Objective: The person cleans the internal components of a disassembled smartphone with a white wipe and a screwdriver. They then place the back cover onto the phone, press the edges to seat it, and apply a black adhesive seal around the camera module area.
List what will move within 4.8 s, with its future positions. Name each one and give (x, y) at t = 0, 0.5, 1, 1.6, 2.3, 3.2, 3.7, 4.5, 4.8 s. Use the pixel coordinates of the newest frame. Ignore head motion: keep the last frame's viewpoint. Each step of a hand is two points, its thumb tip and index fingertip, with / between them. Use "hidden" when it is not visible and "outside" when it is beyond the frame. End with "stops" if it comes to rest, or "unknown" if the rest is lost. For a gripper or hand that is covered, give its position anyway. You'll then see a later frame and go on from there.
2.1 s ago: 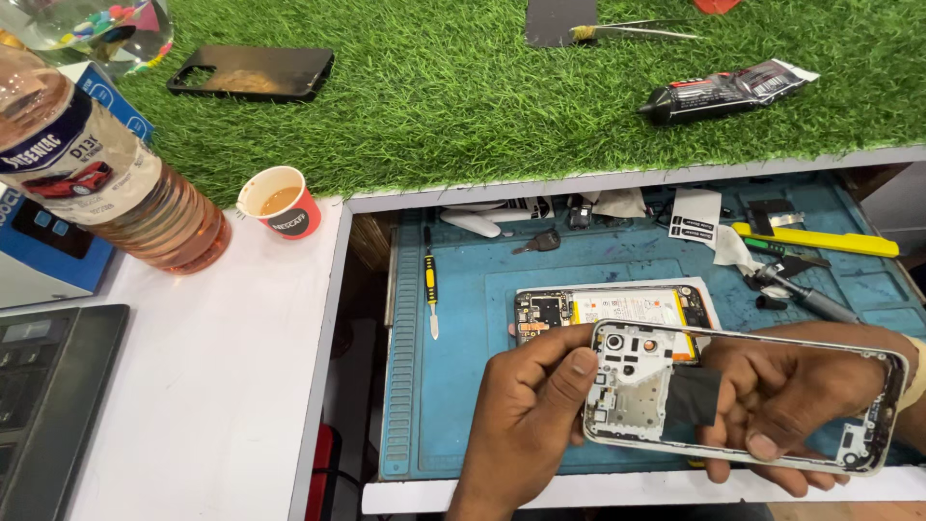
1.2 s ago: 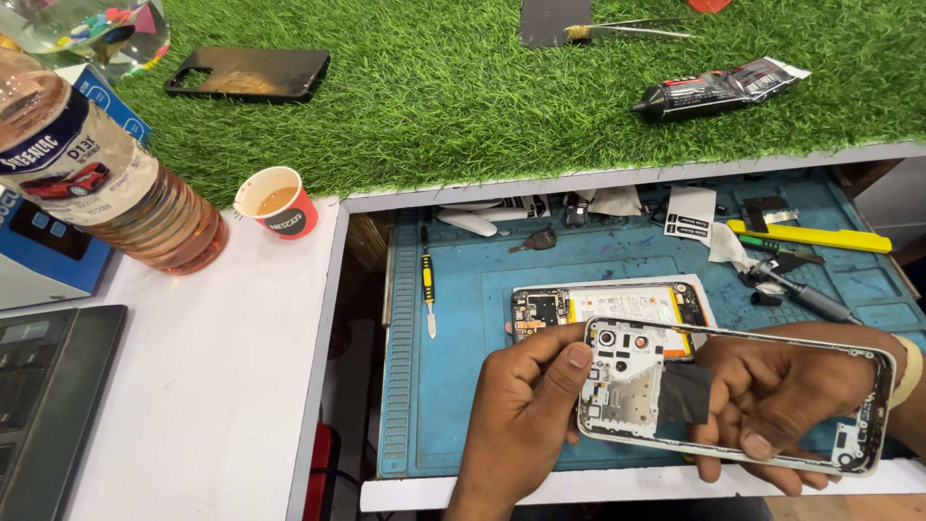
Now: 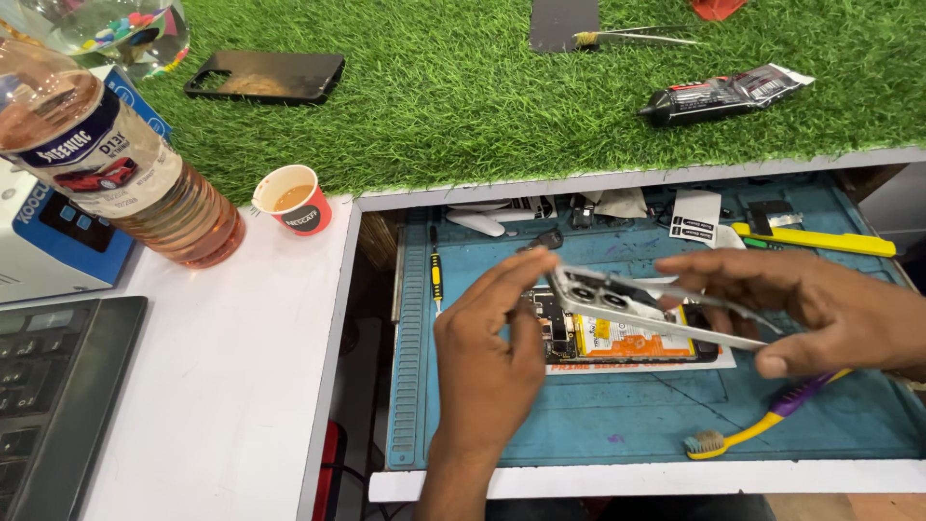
silver phone back frame: (658, 307) (673, 253) (647, 243) (627, 252) stops
white wipe: (729, 239) (729, 239) (729, 239) (729, 239) (719, 413) (674, 471) (764, 401) (761, 334) (775, 341)
left hand: (518, 307)/(548, 257) (539, 363)/(556, 334) (513, 353)/(508, 287) (570, 419)/(573, 371) (644, 438)/(616, 369) (692, 461)/(654, 456) (591, 407)/(581, 405) (549, 397)/(470, 295) (295, 356)/(104, 171)
right hand: (751, 364)/(670, 272) (712, 327)/(700, 221) (683, 298)/(667, 207) (766, 308)/(784, 272) (777, 406)/(767, 403) (740, 476)/(731, 493) (823, 396)/(791, 399) (747, 315)/(736, 311) (776, 317)/(765, 309)

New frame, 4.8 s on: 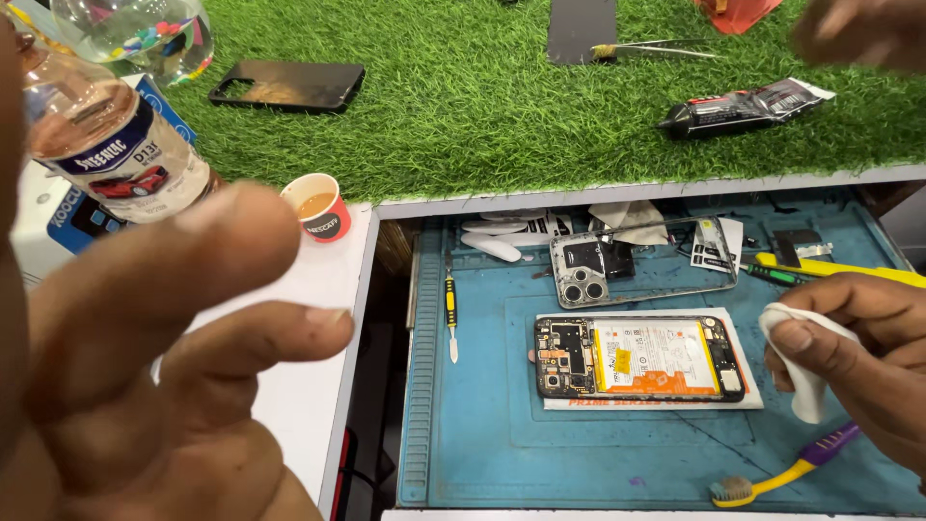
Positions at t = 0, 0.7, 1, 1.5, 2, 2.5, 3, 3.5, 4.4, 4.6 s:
white wipe: (800, 359) (584, 367) (567, 378) (553, 381) (556, 382) (554, 382) (558, 384) (561, 388) (599, 387) (596, 386)
left hand: (322, 365)/(147, 183) (532, 396)/(533, 355) (537, 399)/(537, 366) (533, 403)/(534, 364) (535, 408)/(533, 368) (534, 409)/(532, 368) (535, 411)/(534, 368) (537, 411)/(534, 371) (545, 410)/(539, 373) (546, 412)/(539, 374)
right hand: (792, 331)/(780, 323) (602, 389)/(581, 368) (591, 402)/(567, 378) (576, 405)/(561, 383) (583, 406)/(562, 383) (579, 406)/(559, 381) (581, 404)/(564, 383) (582, 406)/(566, 387) (628, 403)/(602, 389) (620, 408)/(595, 388)

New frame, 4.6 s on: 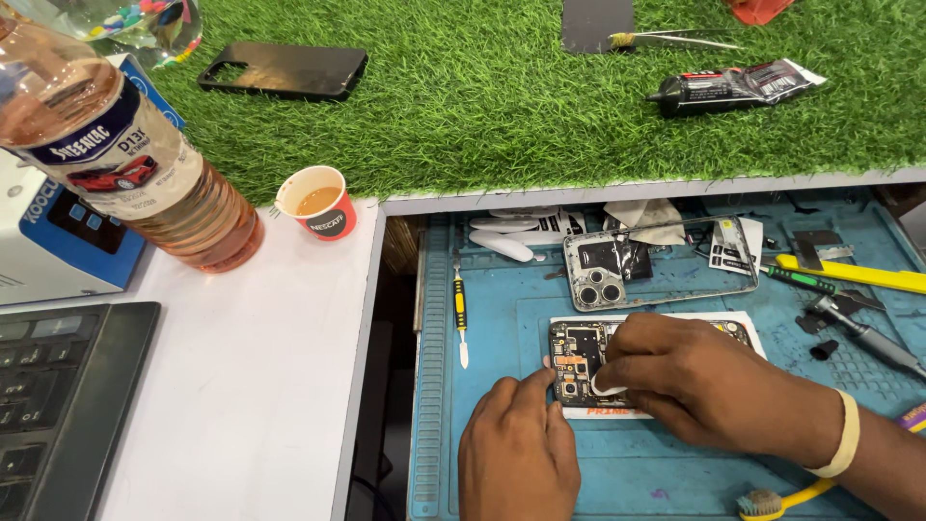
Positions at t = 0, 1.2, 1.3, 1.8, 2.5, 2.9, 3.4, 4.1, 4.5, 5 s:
silver phone back frame: (658, 265) (658, 265) (658, 265) (658, 265) (658, 265) (658, 265) (658, 265) (665, 268) (661, 258) (705, 263)
white wipe: (605, 388) (585, 367) (585, 367) (585, 377) (592, 372) (586, 349) (703, 328) (727, 298) (722, 267) (806, 295)
left hand: (554, 414)/(546, 374) (555, 415)/(547, 377) (555, 416)/(547, 376) (552, 418)/(544, 373) (555, 417)/(547, 378) (553, 407)/(546, 370) (560, 290)/(531, 279) (580, 301)/(548, 248) (565, 286)/(554, 250) (578, 282)/(578, 257)
right hand: (630, 410)/(604, 390) (616, 388)/(588, 366) (617, 392)/(587, 368) (614, 398)/(584, 373) (613, 382)/(586, 362) (610, 366)/(586, 347) (706, 348)/(688, 321) (739, 314)/(721, 295) (728, 275)/(719, 264) (818, 295)/(804, 286)

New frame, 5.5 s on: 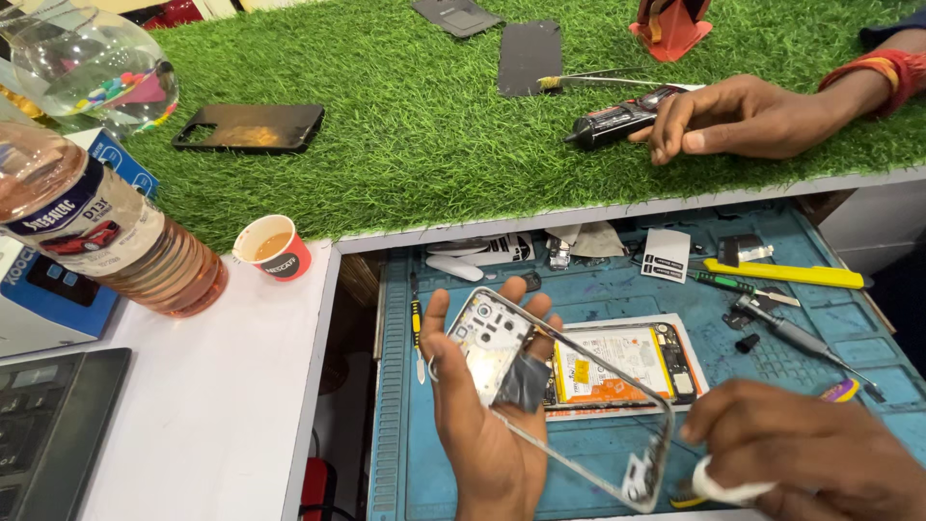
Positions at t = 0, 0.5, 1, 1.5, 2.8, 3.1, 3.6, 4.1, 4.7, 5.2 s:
silver phone back frame: (557, 398) (569, 428) (577, 432) (589, 451) (600, 468) (604, 468) (612, 469) stops
white wipe: (726, 483) (602, 344) (573, 340) (602, 395) (621, 414) (624, 412) (628, 411) (625, 411) (621, 407) (619, 405)
grey precision screwdriver: (799, 339) (799, 339) (799, 339) hidden (722, 432) (721, 427) (712, 424) (745, 446) (736, 446) (728, 454)
left hand: (429, 347)/(453, 297) (417, 387)/(522, 299) (456, 381)/(528, 311) (567, 385)/(559, 343) (597, 407)/(589, 360) (599, 408)/(591, 362) (601, 408)/(595, 364) (601, 408)/(596, 367) (603, 431)/(594, 371) (599, 424)/(590, 372)
right hand: (727, 484)/(712, 464) (616, 365)/(596, 333) (558, 386)/(551, 342) (709, 349)/(700, 314) (675, 436)/(679, 397) (667, 434)/(675, 397) (667, 434)/(670, 396) (683, 450)/(692, 413) (689, 450)/(697, 413) (674, 447)/(682, 414)

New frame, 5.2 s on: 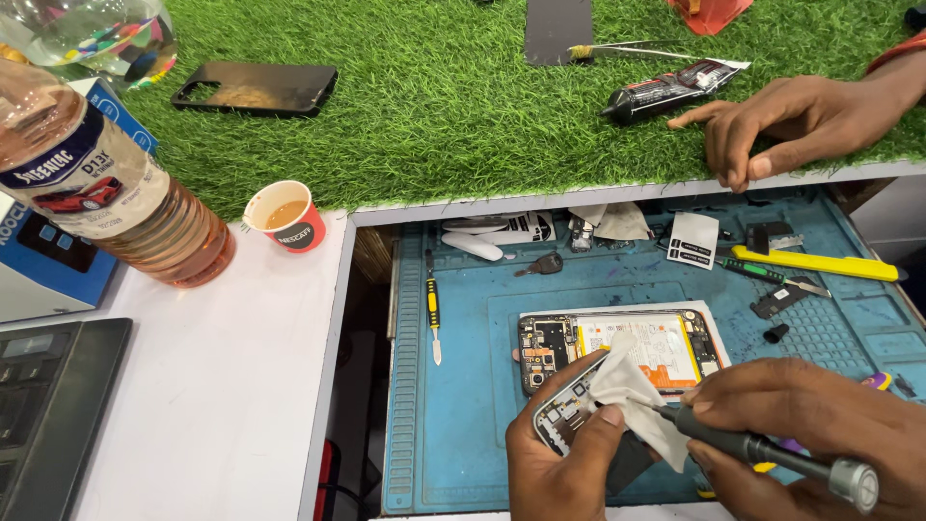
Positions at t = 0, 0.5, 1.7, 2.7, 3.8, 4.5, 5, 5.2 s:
white wipe: (637, 394) (634, 396) (628, 403) (631, 403) (647, 411) stops
grey precision screwdriver: (752, 447) (756, 439) (832, 425) (668, 451) (746, 449) (739, 450) (743, 458) (742, 457)
left hand: (613, 412)/(604, 359) (603, 437)/(602, 358) (599, 428)/(596, 357) (598, 425)/(592, 350) (621, 419)/(592, 360) stops
right hand: (694, 438)/(706, 406) (699, 436)/(711, 400) (770, 416)/(789, 388) (677, 445)/(653, 400) (734, 478)/(710, 416) (717, 476)/(692, 415) (712, 476)/(694, 421) (714, 478)/(696, 424)

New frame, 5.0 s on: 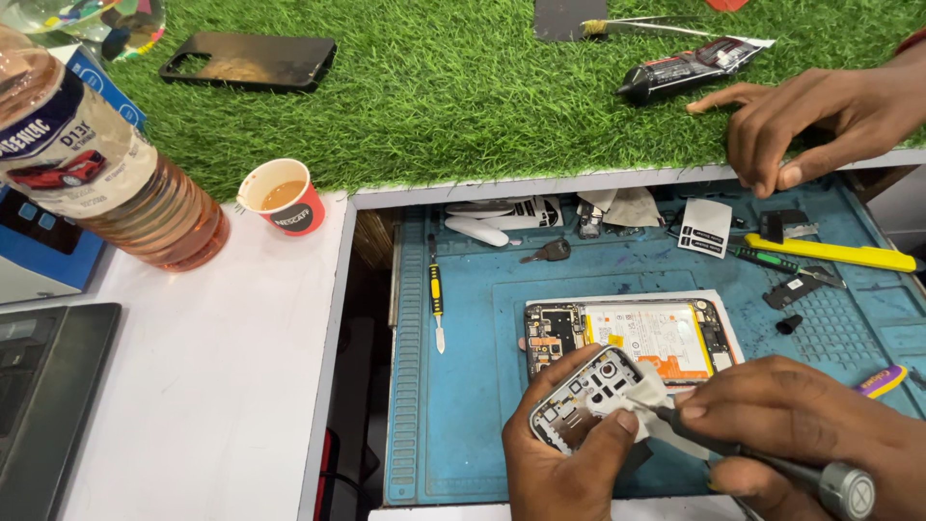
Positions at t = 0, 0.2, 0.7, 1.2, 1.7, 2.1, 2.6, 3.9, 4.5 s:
silver phone back frame: (639, 460) (642, 462) (645, 464) (641, 461) (649, 459) (645, 460) (644, 459) (650, 460) (538, 469)
white wipe: (654, 404) (655, 405) (670, 418) (612, 411) (643, 391) (640, 399) (639, 400) (789, 287) (814, 329)
grey precision screwdriver: (752, 453) (752, 452) (748, 408) (660, 429) (776, 436) (735, 439) (730, 432) (879, 319) (889, 299)
left hand: (626, 416)/(599, 350) (627, 417)/(601, 351) (631, 419)/(608, 352) (616, 434)/(619, 353) (611, 415)/(619, 350) (613, 413)/(619, 345) (613, 418)/(619, 352) (603, 428)/(606, 355) (474, 425)/(460, 382)
right hand: (720, 470)/(702, 415) (722, 473)/(704, 418) (732, 416)/(708, 370) (658, 438)/(634, 395) (785, 433)/(710, 401) (716, 434)/(680, 406) (697, 442)/(671, 404) (810, 297)/(819, 295) (833, 310)/(839, 265)

